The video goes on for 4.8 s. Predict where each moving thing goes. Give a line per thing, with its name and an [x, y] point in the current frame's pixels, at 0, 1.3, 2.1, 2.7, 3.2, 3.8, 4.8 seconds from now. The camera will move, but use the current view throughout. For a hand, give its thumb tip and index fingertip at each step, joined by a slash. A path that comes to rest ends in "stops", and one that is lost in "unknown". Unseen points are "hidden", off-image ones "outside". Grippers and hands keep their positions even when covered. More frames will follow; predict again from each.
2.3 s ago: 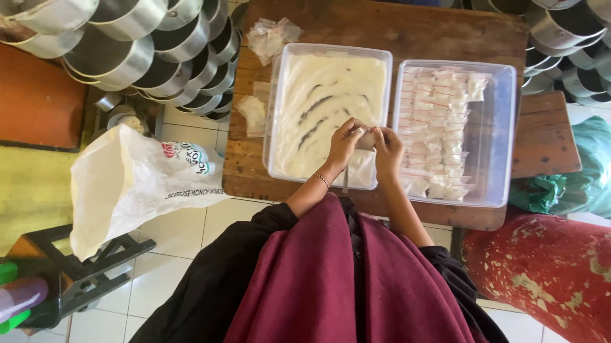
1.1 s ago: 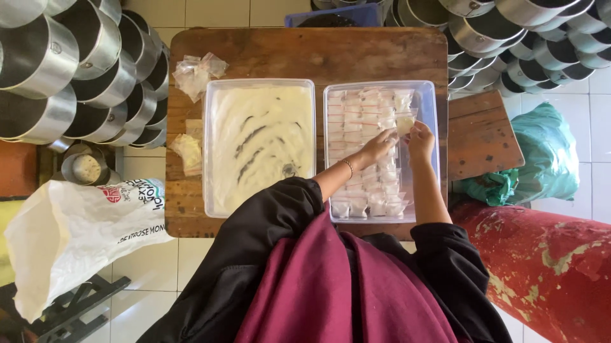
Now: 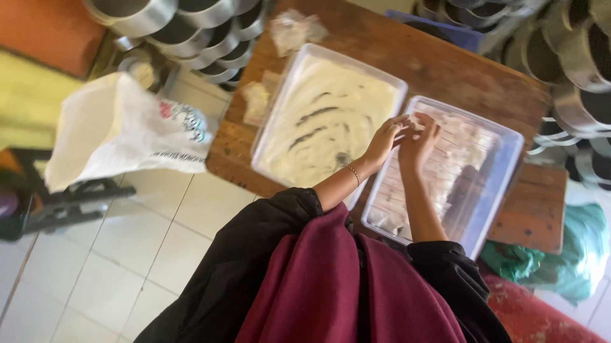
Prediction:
small clear zip bag: hidden hidden [250, 124] [260, 138] [294, 139] [311, 151] [314, 158]
left hand: [401, 126]/[408, 115] [229, 162]/[231, 152] [236, 151]/[239, 142] [265, 139]/[262, 134] [296, 140]/[296, 139] [310, 149]/[311, 148] [314, 159]/[310, 156]
right hand: [413, 126]/[415, 115] [254, 132]/[250, 117] [251, 130]/[259, 126] [265, 147]/[265, 135] [292, 147]/[296, 143] [310, 157]/[315, 159] [320, 154]/[321, 157]

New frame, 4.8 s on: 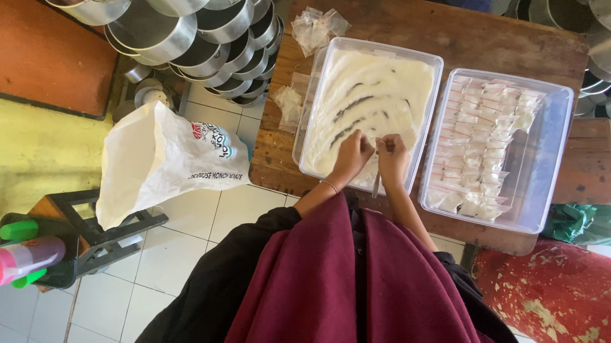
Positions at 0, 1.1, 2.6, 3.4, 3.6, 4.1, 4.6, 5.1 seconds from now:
small clear zip bag: [371, 145] [350, 135] [319, 137] [340, 131] [344, 131] [354, 129] [349, 128] [332, 124]
small metal spoon: [376, 181] [380, 173] [378, 143] [382, 128] [375, 125] [356, 125] [360, 122] [375, 143]
left hand: [371, 147]/[366, 144] [354, 133]/[353, 128] [320, 134]/[319, 133] [342, 135]/[339, 135] [344, 132]/[343, 132] [352, 128]/[350, 126] [350, 128]/[349, 127] [331, 122]/[329, 120]
right hand: [379, 140]/[381, 142] [382, 178]/[379, 179] [402, 136]/[396, 135] [408, 117]/[401, 119] [399, 114]/[392, 116] [359, 117]/[366, 117] [365, 111]/[365, 110] [397, 134]/[386, 138]

